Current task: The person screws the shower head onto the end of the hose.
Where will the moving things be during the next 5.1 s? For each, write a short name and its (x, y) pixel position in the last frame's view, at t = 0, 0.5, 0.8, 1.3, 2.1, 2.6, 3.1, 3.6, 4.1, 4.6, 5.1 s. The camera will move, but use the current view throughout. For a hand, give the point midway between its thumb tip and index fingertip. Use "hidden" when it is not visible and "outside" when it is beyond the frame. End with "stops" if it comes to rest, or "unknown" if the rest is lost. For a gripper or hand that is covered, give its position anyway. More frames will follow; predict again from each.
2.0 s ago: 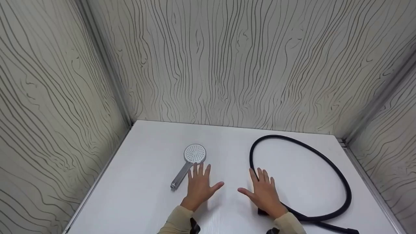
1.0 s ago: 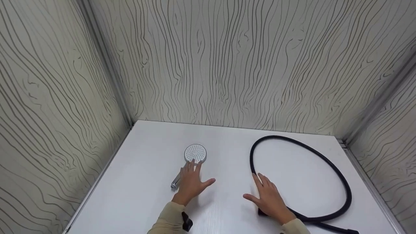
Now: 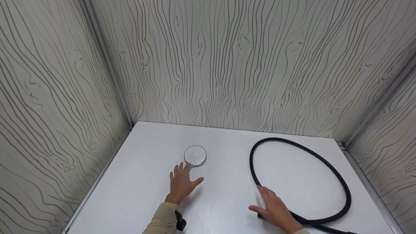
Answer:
left hand: (201, 176) (198, 177) (196, 179) (194, 181) (190, 182) (189, 181) (188, 181) (187, 184) (193, 185) (195, 185) (196, 182)
right hand: (257, 201) (259, 208) (260, 212) (260, 215) (262, 222) (262, 223) (263, 223) (265, 223) (268, 223) stops

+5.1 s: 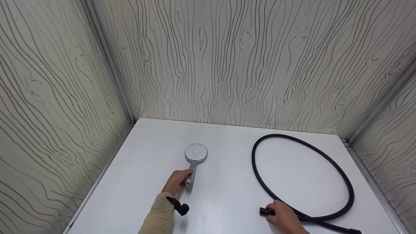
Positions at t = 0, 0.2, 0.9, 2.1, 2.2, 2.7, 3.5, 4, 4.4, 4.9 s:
chrome shower head: (194, 164) (195, 164) (197, 165) (197, 161) (196, 160) (194, 159) (196, 158) (196, 156) (197, 156) (198, 153)
left hand: (197, 179) (198, 178) (203, 178) (208, 175) (208, 174) (208, 172) (212, 172) (215, 171) (215, 170) (218, 169)
right hand: (271, 220) (271, 220) (270, 215) (262, 197) (261, 197) (258, 193) (249, 190) (245, 189) (244, 187) (241, 188)

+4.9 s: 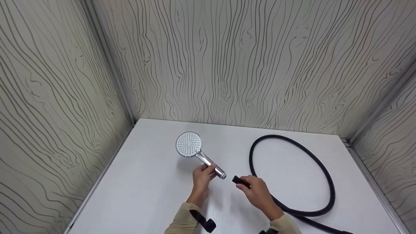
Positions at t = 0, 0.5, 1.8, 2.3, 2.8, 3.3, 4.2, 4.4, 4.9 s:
chrome shower head: (199, 154) (200, 153) (203, 159) (201, 161) (201, 165) (203, 161) (203, 166) stops
left hand: (219, 170) (221, 169) (225, 175) (224, 176) (224, 178) stops

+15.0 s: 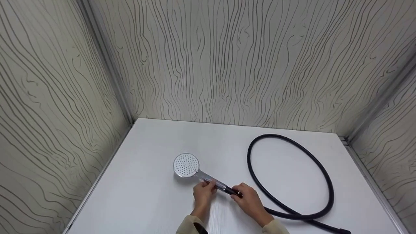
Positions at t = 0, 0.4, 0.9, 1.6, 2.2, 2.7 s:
left hand: (219, 187) (219, 189) (219, 193) (220, 194) (220, 196) (219, 199)

